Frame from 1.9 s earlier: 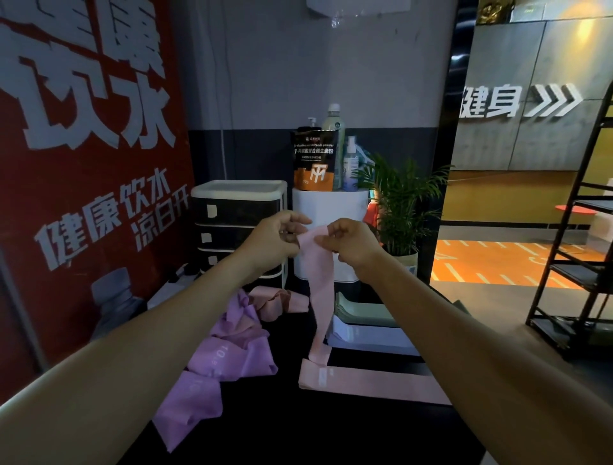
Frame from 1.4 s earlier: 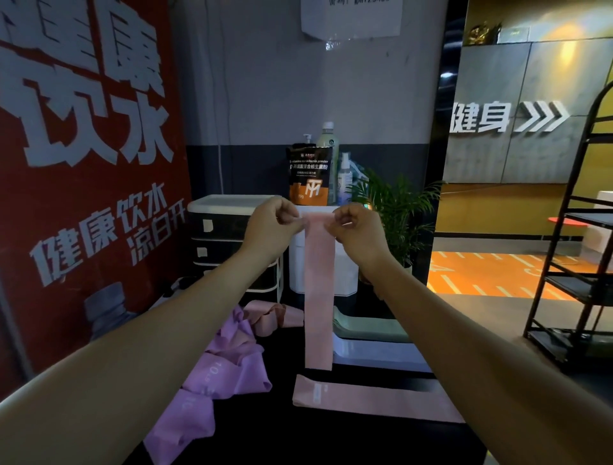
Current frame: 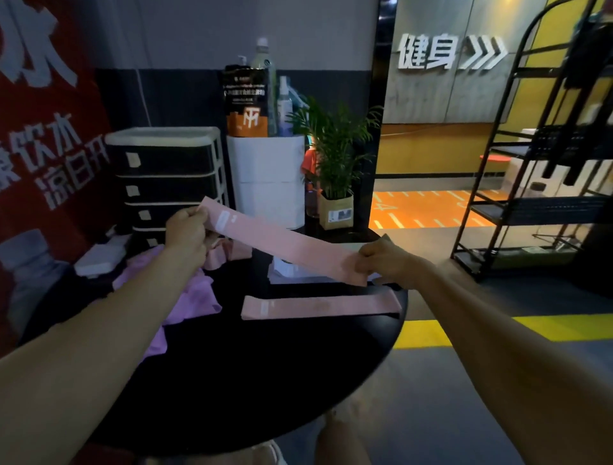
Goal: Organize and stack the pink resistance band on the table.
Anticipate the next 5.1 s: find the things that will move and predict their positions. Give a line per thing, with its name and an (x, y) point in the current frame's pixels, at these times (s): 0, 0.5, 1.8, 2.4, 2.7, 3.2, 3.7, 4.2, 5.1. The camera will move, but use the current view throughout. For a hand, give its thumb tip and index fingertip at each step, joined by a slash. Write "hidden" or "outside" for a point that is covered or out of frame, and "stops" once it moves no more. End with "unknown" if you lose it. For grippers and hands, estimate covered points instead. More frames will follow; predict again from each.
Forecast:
pink resistance band: (285, 244) (314, 287) (315, 306) stops
pink resistance band: (230, 249) (230, 249) (230, 249) (230, 249) (230, 249) (230, 249) (228, 247) (223, 249) (212, 226)
left hand: (205, 211)/(209, 208) (235, 270)/(238, 268) (239, 298)/(245, 299) (244, 300)/(243, 295) (246, 304)/(248, 298) (244, 268)/(242, 257) (206, 246)/(207, 234) (201, 245)/(203, 236) (199, 229)/(200, 218)
right hand: (354, 268)/(362, 269) (388, 284)/(390, 277) (321, 310)/(318, 302) (321, 311)/(318, 302) (323, 309)/(320, 305) (287, 271)/(285, 259) (242, 252)/(242, 242) (248, 236)/(236, 240) (229, 216)/(227, 219)

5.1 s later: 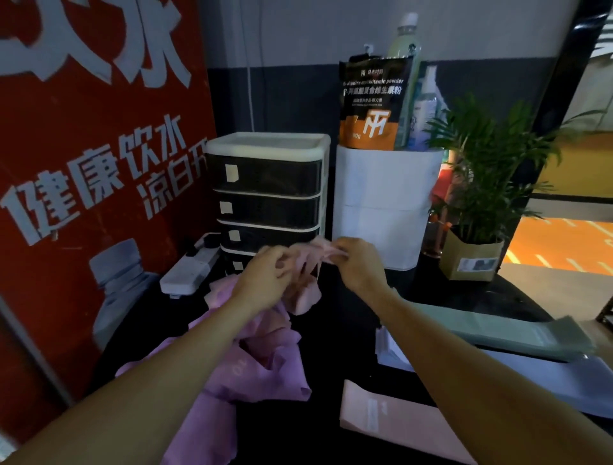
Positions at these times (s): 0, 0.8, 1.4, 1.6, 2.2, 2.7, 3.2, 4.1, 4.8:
pink resistance band: (308, 264) (298, 272) (274, 295) (308, 307) (320, 304) (336, 296) (363, 247) (414, 350) (481, 452)
left hand: (293, 267)/(295, 252) (283, 173)/(294, 176) (313, 179)/(314, 188) (301, 189)/(299, 200) (324, 206)/(324, 185) (344, 215)/(348, 198) (338, 138)/(355, 128) (295, 295)/(297, 285) (344, 398)/(345, 383)
right hand: (331, 254)/(329, 258) (339, 204)/(338, 175) (300, 218)/(307, 225) (324, 214)/(318, 220) (334, 203)/(323, 179) (347, 182)/(342, 179) (351, 268)/(350, 248) (532, 377)/(554, 388) outside

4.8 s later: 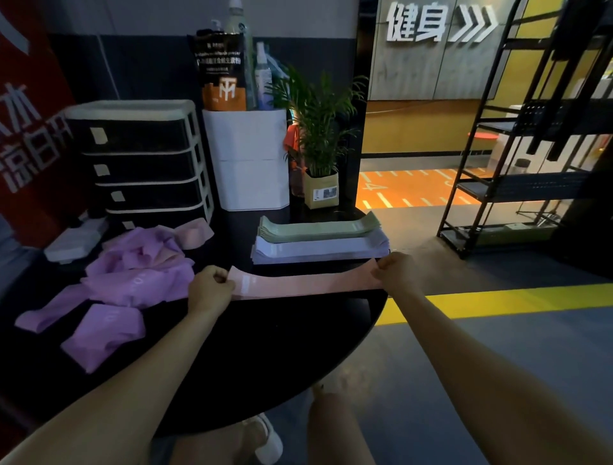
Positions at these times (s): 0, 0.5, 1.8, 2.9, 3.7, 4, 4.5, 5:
pink resistance band: (192, 233) (192, 233) (192, 233) (187, 232) (169, 184) (193, 188) (180, 213) (193, 220)
left hand: (226, 285)/(227, 278) (229, 287)/(224, 280) (234, 291)/(234, 275) (162, 227)/(161, 214) (173, 182)/(168, 162) (170, 150)/(170, 138) (161, 145)/(163, 141) (160, 145)/(172, 144)
right hand: (375, 274)/(377, 276) (351, 271)/(356, 261) (310, 289)/(306, 281) (202, 230)/(203, 218) (173, 157)/(175, 161) (170, 125)/(167, 133) (158, 165)/(161, 132) (187, 146)/(180, 146)

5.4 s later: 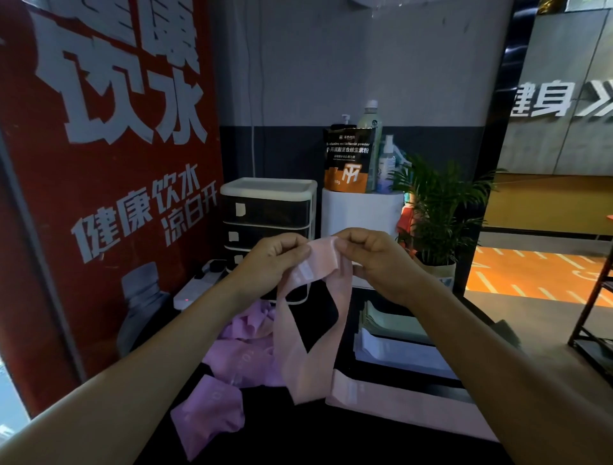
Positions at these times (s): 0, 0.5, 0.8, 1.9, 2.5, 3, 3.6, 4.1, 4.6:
pink resistance band: (311, 321) (304, 331) (315, 324) (357, 333) (344, 294) (391, 259) (420, 331) (435, 412) (427, 414)
left hand: (309, 246)/(315, 261) (312, 252)/(323, 258) (330, 264)/(326, 255) (303, 315)/(303, 307) (364, 237)/(366, 224) (371, 182)/(369, 172) (342, 279)/(339, 269) (332, 367)/(337, 363) (333, 378)/(327, 371)
right hand: (334, 244)/(323, 250) (331, 238)/(325, 258) (345, 236)/(340, 239) (402, 267)/(401, 270) (357, 228)/(362, 224) (388, 285)/(389, 277) (509, 369)/(508, 374) (531, 406)/(535, 395) (528, 414)/(529, 404)

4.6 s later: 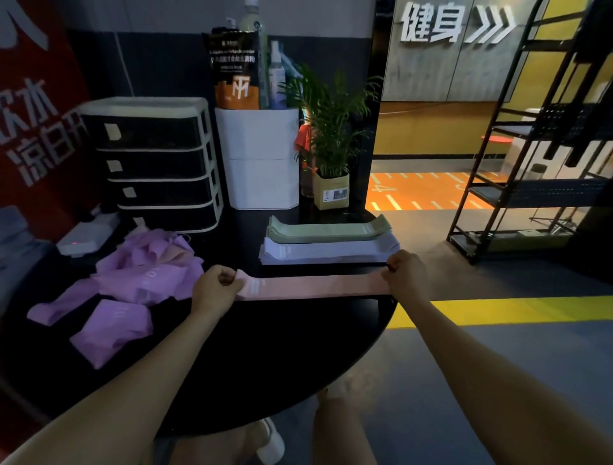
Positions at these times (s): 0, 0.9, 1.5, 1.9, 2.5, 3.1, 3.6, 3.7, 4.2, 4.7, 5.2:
pink resistance band: (314, 287) (302, 286) (300, 287) (273, 278) stops
pink resistance band: (174, 254) (174, 254) (174, 254) (174, 254) (174, 254) (157, 231) (182, 180) (178, 175) (201, 184) (202, 222) (216, 256)
purple resistance band: hidden hidden hidden hidden (151, 243) (171, 252) (183, 213) (182, 211) (163, 210) (131, 240) (121, 252)
left hand: (240, 281)/(234, 276) (246, 296)/(241, 268) (243, 291)/(240, 271) (229, 269)/(226, 256) (138, 250)/(135, 239) (145, 244)/(147, 232) (143, 207)/(141, 203) (164, 194)/(160, 190) (129, 201)/(134, 199) (93, 240)/(105, 233) (175, 241)/(184, 242)
right hand: (388, 272)/(390, 266) (312, 290)/(315, 268) (313, 292)/(310, 279) (276, 267)/(277, 253) (188, 246)/(188, 244) (166, 224)/(160, 223) (186, 162)/(182, 162) (179, 161)/(175, 160) (235, 158)/(234, 157) (246, 186)/(241, 189) (232, 210)/(231, 219)

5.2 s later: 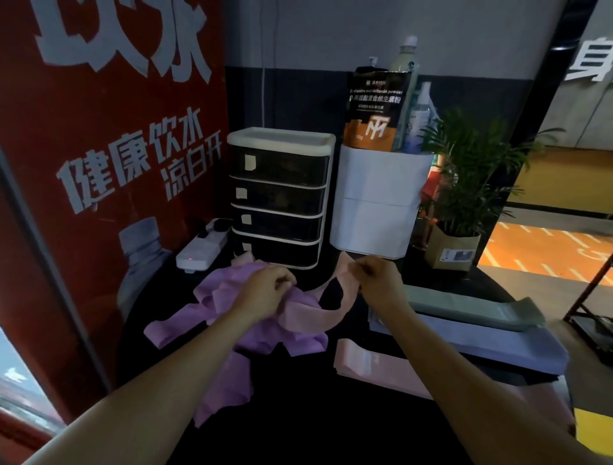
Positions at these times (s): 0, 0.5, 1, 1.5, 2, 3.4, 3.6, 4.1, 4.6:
pink resistance band: (326, 312) (336, 312) (325, 294) (332, 282) (344, 308) (315, 304) (320, 288) (325, 237) (337, 252)
purple resistance band: (235, 286) (255, 294) (251, 268) (238, 265) (280, 307) (269, 284) (246, 298) stops
left hand: (286, 284)/(293, 287) (302, 307)/(307, 306) (240, 239)/(245, 247) (214, 249)/(214, 251) (293, 282)/(278, 263) (265, 268)/(265, 279) (294, 255)/(295, 249) (319, 173)/(325, 167) (318, 193)/(317, 155)
right hand: (353, 263)/(349, 273) (360, 278)/(359, 289) (372, 266)/(368, 276) (403, 279)/(399, 289) (362, 275)/(360, 272) (333, 277)/(317, 270) (345, 251)/(329, 243) (356, 168)/(344, 144) (396, 178)/(386, 162)

